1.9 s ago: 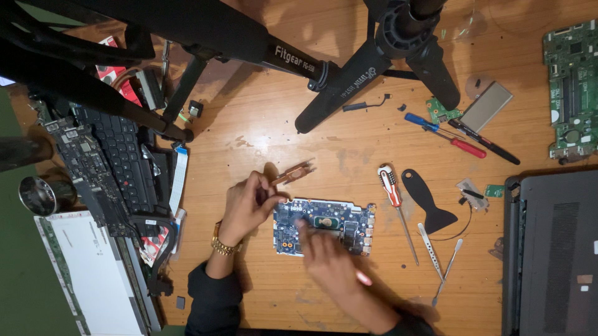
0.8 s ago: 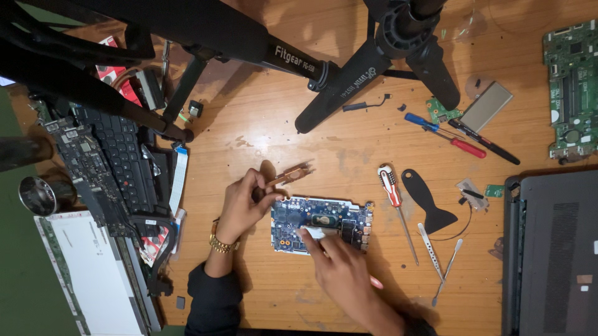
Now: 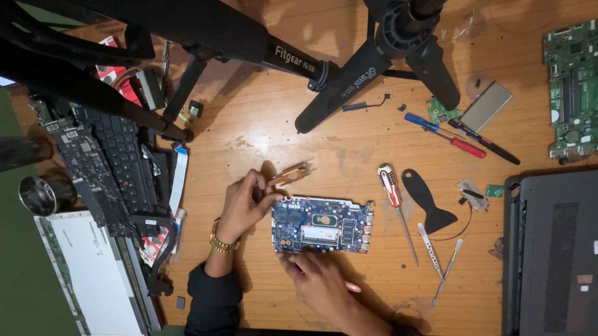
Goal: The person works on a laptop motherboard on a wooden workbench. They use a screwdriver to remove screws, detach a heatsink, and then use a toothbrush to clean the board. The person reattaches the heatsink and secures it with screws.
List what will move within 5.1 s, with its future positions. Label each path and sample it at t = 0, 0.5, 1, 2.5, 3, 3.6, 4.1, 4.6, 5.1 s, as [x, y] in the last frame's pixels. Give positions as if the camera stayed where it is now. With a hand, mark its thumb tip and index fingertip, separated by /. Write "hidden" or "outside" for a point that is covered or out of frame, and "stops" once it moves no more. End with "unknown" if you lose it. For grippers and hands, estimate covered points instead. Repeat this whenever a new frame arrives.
blue laptop motherboard: [321, 225] [320, 225] [321, 225] [325, 217] [328, 215] [325, 215] [313, 225] stops
black and copper heatsink: [277, 180] [277, 180] [276, 180] [279, 180] [279, 180] [277, 178] [271, 183] [268, 179] [266, 211]
pink and white toothbrush: [349, 286] [341, 277] [376, 302] [432, 271] [429, 257] [465, 267] stops
left hand: [281, 195]/[262, 189] [281, 195]/[261, 188] [282, 195]/[262, 190] [283, 194]/[264, 193] [282, 194]/[263, 192] [279, 193]/[261, 191] [270, 191]/[258, 197] [251, 193]/[254, 180] [266, 225]/[280, 216]
right hand: [300, 272]/[285, 250] [294, 267]/[276, 242] [331, 279]/[317, 255] [382, 226]/[377, 210] [434, 267]/[436, 252] [356, 238]/[373, 223] [357, 245]/[369, 231] [354, 247]/[364, 233] [353, 248]/[364, 232]

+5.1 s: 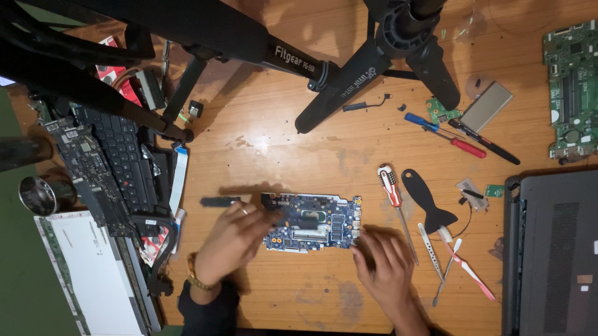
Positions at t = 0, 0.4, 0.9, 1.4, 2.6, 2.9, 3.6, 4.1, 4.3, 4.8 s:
left hand: [266, 226]/[280, 217] [269, 234]/[285, 222] [272, 230]/[286, 217] [273, 227]/[284, 219] [276, 225]/[284, 217] stops

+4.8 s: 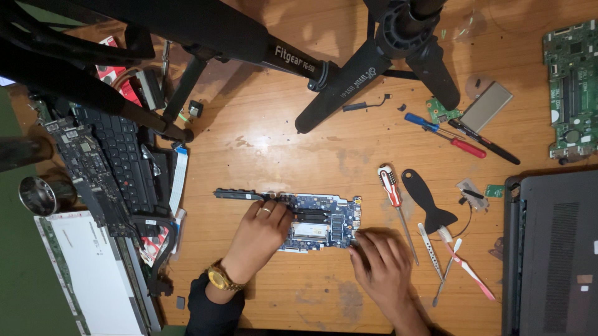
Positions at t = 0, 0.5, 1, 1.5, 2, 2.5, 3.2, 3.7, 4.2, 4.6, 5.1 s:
red and white screwdriver: [394, 198] [394, 198] [395, 198] [449, 255] [361, 284] [351, 275] [327, 275] [331, 273] [329, 274] [321, 277] [321, 275]
left hand: [278, 224]/[283, 216] [303, 241]/[309, 225] [312, 243]/[318, 228] [328, 248]/[321, 222] [326, 244]/[318, 222] [326, 243]/[319, 221] [325, 244]/[319, 225] [333, 257]/[329, 249] [329, 257]/[332, 251] [321, 269]/[322, 258] [312, 268]/[323, 255]
right hand: [352, 250]/[361, 238] [395, 239]/[404, 232] [409, 236]/[411, 235] [395, 283]/[392, 274] [343, 245]/[342, 244] [340, 245]/[336, 237] [318, 240]/[330, 239] [324, 243]/[337, 245] [326, 237]/[327, 239] [322, 238]/[325, 240] [329, 244]/[327, 247]

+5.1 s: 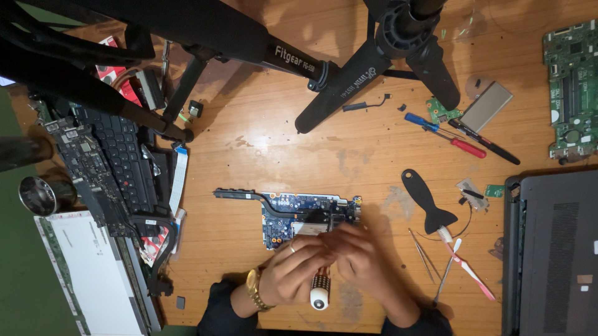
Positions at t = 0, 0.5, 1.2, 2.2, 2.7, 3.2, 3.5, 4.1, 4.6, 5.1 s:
red and white screwdriver: [321, 275] [311, 284] [321, 288] [334, 248] [322, 243] [281, 266] [271, 264] [281, 261] [286, 259] [283, 266]
left hand: [313, 268]/[324, 255] [328, 286]/[321, 263] [332, 290]/[320, 277] [288, 234]/[291, 226] [292, 229]/[291, 224] [284, 229]/[284, 222] [290, 253]/[283, 239] [297, 246]/[292, 236] stops
right hand: [330, 244]/[328, 247] [310, 255]/[318, 249] [312, 248]/[324, 248] [306, 234]/[309, 233] [301, 219]/[306, 224] [293, 222]/[292, 223] [290, 225]/[296, 228] [287, 226]/[296, 227] [300, 222]/[298, 227] [303, 223]/[298, 231]

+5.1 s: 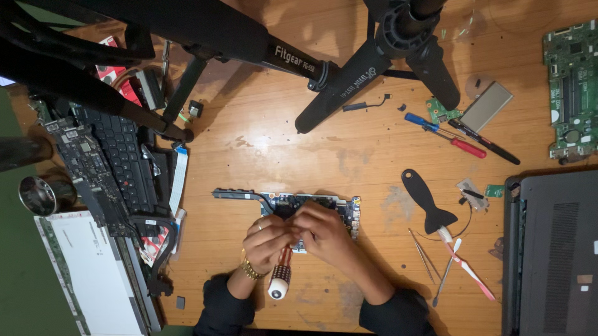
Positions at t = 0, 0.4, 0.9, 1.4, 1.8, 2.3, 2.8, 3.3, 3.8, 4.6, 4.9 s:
left hand: [297, 246]/[294, 236] [294, 240]/[292, 233] [297, 239]/[292, 229] [293, 246]/[291, 241] [292, 244]/[290, 239] [294, 256]/[289, 243] [290, 258]/[291, 248] [287, 251]/[290, 247] [288, 256]/[285, 250] [289, 250]/[288, 246] [293, 255]/[291, 247]
right hand: [302, 223]/[297, 230] [300, 221]/[300, 229] [294, 219]/[291, 225] [297, 231]/[296, 233] [298, 227]/[295, 232] [295, 229]/[297, 231] [288, 235]/[294, 236] [291, 231]/[292, 235] [289, 237]/[291, 238] [305, 225]/[299, 235] [301, 226]/[295, 233]

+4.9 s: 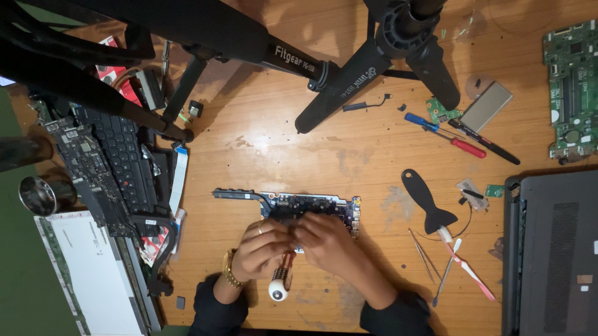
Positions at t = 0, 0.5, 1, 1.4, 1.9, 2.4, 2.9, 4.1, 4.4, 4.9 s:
red and white screwdriver: [282, 268] [346, 263] [339, 257] [329, 261] [319, 266] [330, 265] [318, 265] [324, 271] [317, 269] [317, 266]
left hand: [293, 255]/[291, 247] [297, 216]/[291, 213] [298, 215]/[292, 213] [298, 215]/[292, 213] [298, 216]/[291, 213] [325, 271]/[317, 250] [308, 261]/[325, 231] [327, 268]/[322, 257] [314, 261]/[325, 254] [314, 270]/[309, 261]
right hand: [301, 226]/[295, 233] [328, 228]/[331, 223] [329, 224]/[332, 222] [331, 227]/[331, 229] [331, 231]/[326, 229] [327, 232]/[335, 229] [324, 234]/[324, 234] [322, 232]/[324, 234] [319, 230]/[326, 239] [327, 223]/[317, 231]

